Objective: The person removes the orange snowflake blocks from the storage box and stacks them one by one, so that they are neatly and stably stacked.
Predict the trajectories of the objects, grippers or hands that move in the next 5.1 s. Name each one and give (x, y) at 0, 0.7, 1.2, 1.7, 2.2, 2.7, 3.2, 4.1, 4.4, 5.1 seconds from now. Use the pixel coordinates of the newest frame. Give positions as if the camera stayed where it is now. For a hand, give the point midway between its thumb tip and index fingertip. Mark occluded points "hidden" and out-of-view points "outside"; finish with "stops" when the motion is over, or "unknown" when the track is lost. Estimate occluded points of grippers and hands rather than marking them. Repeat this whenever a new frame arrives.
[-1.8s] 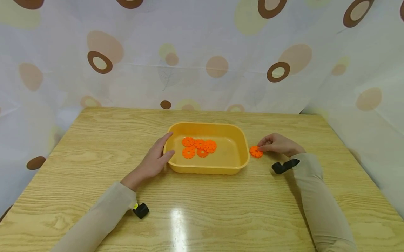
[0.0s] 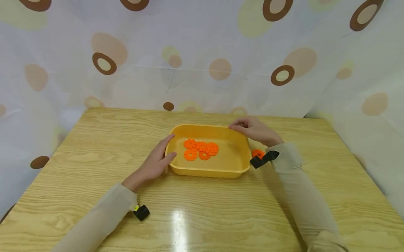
orange snowflake block: (213, 148) (213, 148) (213, 148) (213, 148) (213, 149) (214, 151) (214, 152) (212, 144) (213, 137) (228, 133)
right hand: (234, 128) (216, 135) (216, 142) (217, 146) (218, 147) (218, 147) (218, 147) (218, 138) (219, 132) (235, 129)

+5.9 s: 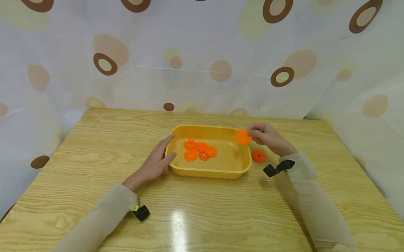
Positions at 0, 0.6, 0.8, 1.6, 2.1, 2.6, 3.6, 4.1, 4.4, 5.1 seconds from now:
orange snowflake block: (244, 137) (255, 138) (257, 141) (259, 154) (259, 154) (259, 154) (259, 154) (259, 154) hidden hidden
right hand: (252, 134) (261, 134) (263, 137) (263, 149) (264, 147) (263, 143) (240, 128) (226, 128) (220, 132) (216, 141)

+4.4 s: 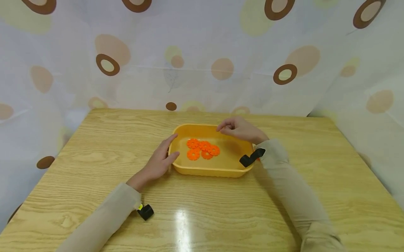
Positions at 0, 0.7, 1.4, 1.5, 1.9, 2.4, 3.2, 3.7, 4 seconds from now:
right hand: (223, 131) (219, 140) (219, 146) (220, 147) (220, 150) (224, 148) (223, 144) stops

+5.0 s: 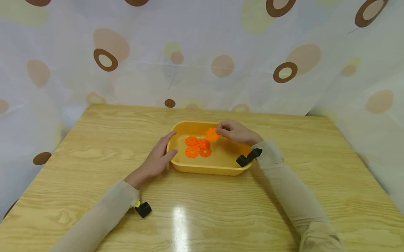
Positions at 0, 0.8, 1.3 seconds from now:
orange snowflake block: (213, 134) (226, 125) (241, 126)
right hand: (221, 133) (236, 125) (250, 127)

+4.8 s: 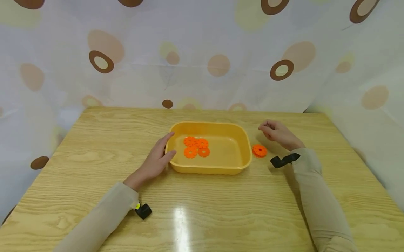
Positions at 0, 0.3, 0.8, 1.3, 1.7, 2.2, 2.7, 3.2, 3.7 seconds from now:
right hand: (261, 129) (253, 121) (239, 115) (225, 117) (215, 125) (210, 137) (207, 141) (207, 143) (209, 145)

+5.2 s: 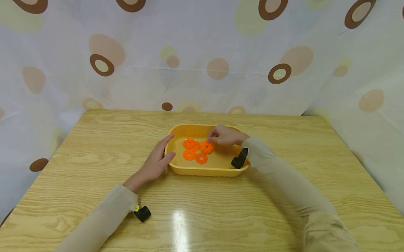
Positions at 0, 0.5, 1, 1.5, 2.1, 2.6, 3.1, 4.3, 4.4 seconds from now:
orange snowflake block: (207, 147) (206, 143) (209, 138) (218, 136) (231, 133) (238, 136) (250, 139) (260, 149) (259, 149)
right hand: (212, 142) (214, 140) (219, 134) (228, 133) (239, 131) (247, 134) (259, 138) (266, 146) (266, 146)

